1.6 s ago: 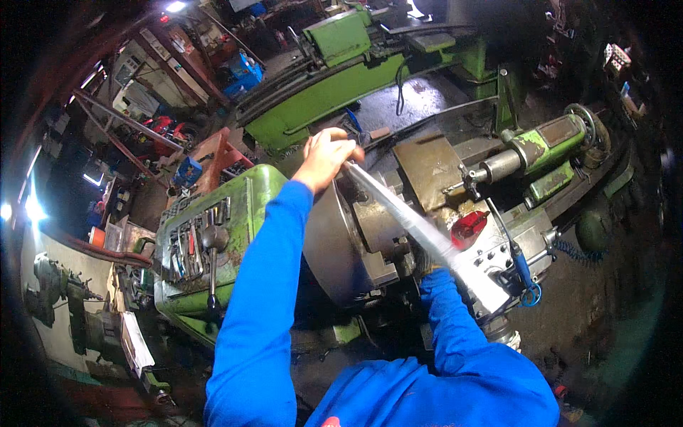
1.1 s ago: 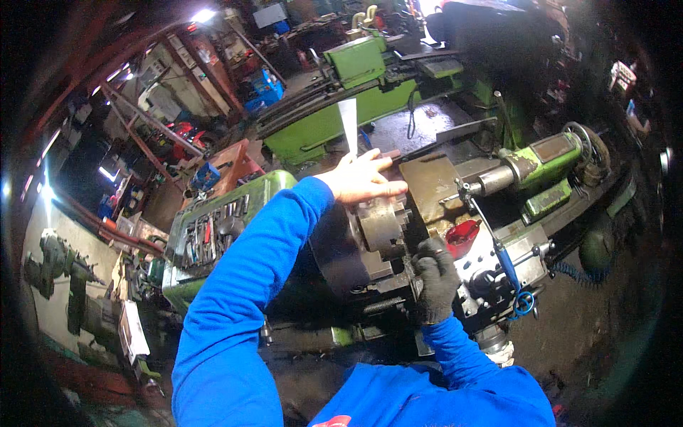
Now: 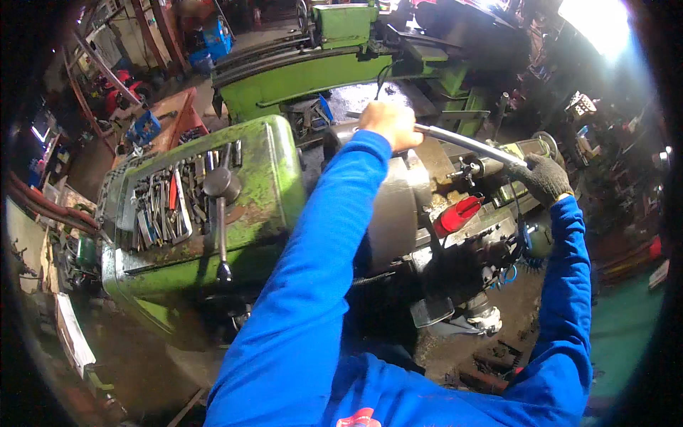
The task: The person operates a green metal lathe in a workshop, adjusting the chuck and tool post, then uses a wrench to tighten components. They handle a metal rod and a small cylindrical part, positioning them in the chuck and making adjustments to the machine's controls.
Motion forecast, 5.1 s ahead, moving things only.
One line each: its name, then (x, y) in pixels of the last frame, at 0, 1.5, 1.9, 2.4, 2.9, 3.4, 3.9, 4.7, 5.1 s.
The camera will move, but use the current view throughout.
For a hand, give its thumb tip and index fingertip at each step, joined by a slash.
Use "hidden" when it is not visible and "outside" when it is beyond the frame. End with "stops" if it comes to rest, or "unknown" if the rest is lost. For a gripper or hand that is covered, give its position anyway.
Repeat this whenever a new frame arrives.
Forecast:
chuck key with long steel extension pipe: (454, 139) (431, 131) (426, 101) (420, 108) (398, 108) (413, 103) (408, 104) (425, 106) (425, 74)
left hand: (413, 134)/(399, 125) (392, 130)/(390, 128) (410, 134)/(383, 124) (409, 137)/(392, 126) (377, 135)/(358, 142) (362, 117)/(338, 126) (369, 123)/(346, 123) (392, 125)/(378, 110) (394, 106)/(381, 102)
right hand: (511, 166)/(522, 165) (516, 165)/(507, 146) (474, 102)/(471, 59) (428, 111)/(429, 91) (445, 94)/(440, 79) (444, 92)/(444, 77) (459, 98)/(454, 85) (509, 122)/(505, 107) (534, 175)/(539, 160)

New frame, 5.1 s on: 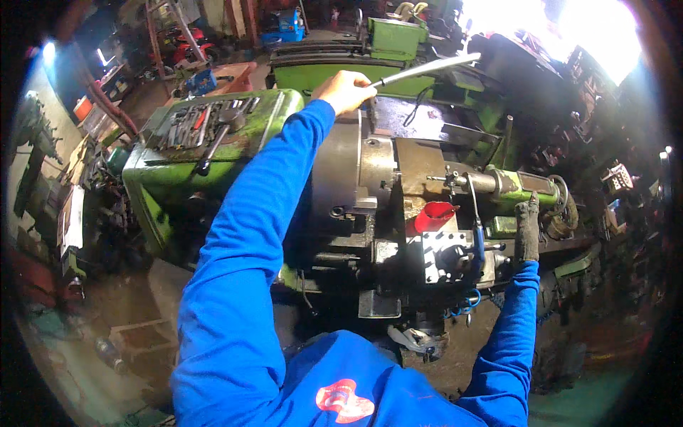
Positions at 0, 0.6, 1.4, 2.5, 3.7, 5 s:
chuck key with long steel extension pipe: (406, 74) (192, 265) (229, 281) (238, 275) stops
left hand: (374, 94)/(368, 92) (233, 307)/(222, 302) (251, 282)/(249, 284) (203, 146)/(190, 152) (385, 134)/(382, 108) (374, 166)/(367, 148)
right hand: (521, 204)/(533, 193) (509, 224)/(503, 215) (511, 217)/(513, 221) (485, 220)/(486, 225) (491, 222)/(507, 218) (485, 215)/(487, 219)

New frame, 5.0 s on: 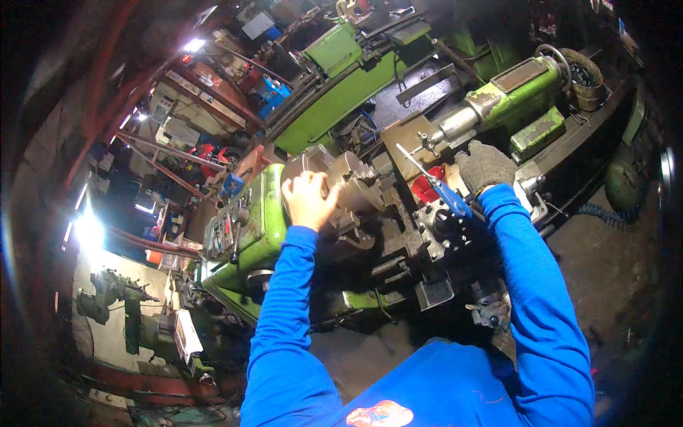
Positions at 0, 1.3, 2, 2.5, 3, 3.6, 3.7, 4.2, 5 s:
gear lever with black knob: (236, 241) (237, 238) (246, 231) stops
left hand: (338, 188)/(324, 179) (235, 245)/(231, 251) (349, 286)/(347, 289) (394, 307)/(400, 311) (366, 302)/(365, 303) (299, 225)/(293, 218) (299, 221)/(292, 213) (291, 223)/(283, 212) (279, 231)/(272, 218)
right hand: (463, 157)/(476, 156) (460, 155)/(475, 155) (467, 149)/(483, 144) (489, 145)/(503, 141) (490, 143)/(507, 132) (495, 146)/(498, 143) (493, 146)/(497, 142) (472, 151)/(476, 146) (448, 170)/(443, 166)

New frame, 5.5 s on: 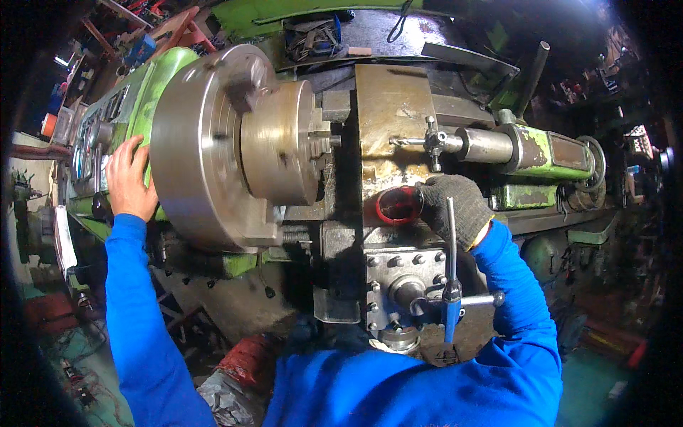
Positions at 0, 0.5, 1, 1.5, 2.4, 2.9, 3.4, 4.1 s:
small red-handled oil brush: (408, 203) (425, 199) (435, 199) (435, 201) (436, 204) (457, 201) (439, 140) (421, 139)
right hand: (426, 207)/(422, 195) (452, 195)/(451, 179) (469, 194)/(464, 194) (457, 203)/(459, 188) (460, 203)/(458, 192) (482, 206)/(476, 199) (471, 155)/(468, 144) (452, 147)/(450, 137)

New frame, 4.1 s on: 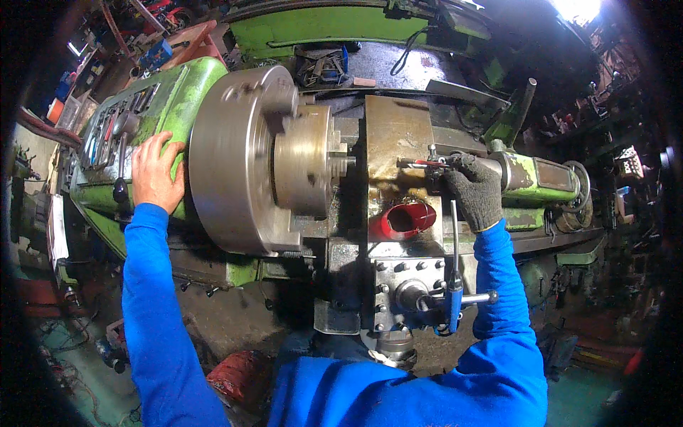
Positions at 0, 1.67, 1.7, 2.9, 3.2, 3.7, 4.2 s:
small red-handled oil brush: (425, 163) (462, 197) (459, 202) (425, 214) (431, 214) (440, 218) (443, 169)
right hand: (450, 171)/(448, 163) (491, 211)/(491, 195) (490, 215)/(489, 199) (440, 216)/(440, 204) (451, 219)/(450, 206) (463, 215)/(460, 213) (470, 181)/(469, 173)

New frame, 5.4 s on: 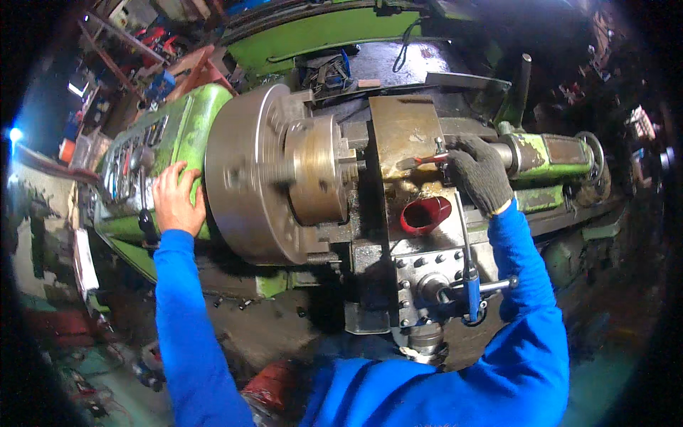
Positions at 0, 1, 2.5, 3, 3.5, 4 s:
small red-handled oil brush: (426, 161) (382, 160) (382, 158) (452, 155) (432, 134) (406, 139)
right hand: (455, 152)/(449, 149) (407, 154)/(404, 160) (406, 147)/(403, 148) (483, 154)/(481, 136) (438, 117)/(435, 115) (409, 128)/(406, 126)

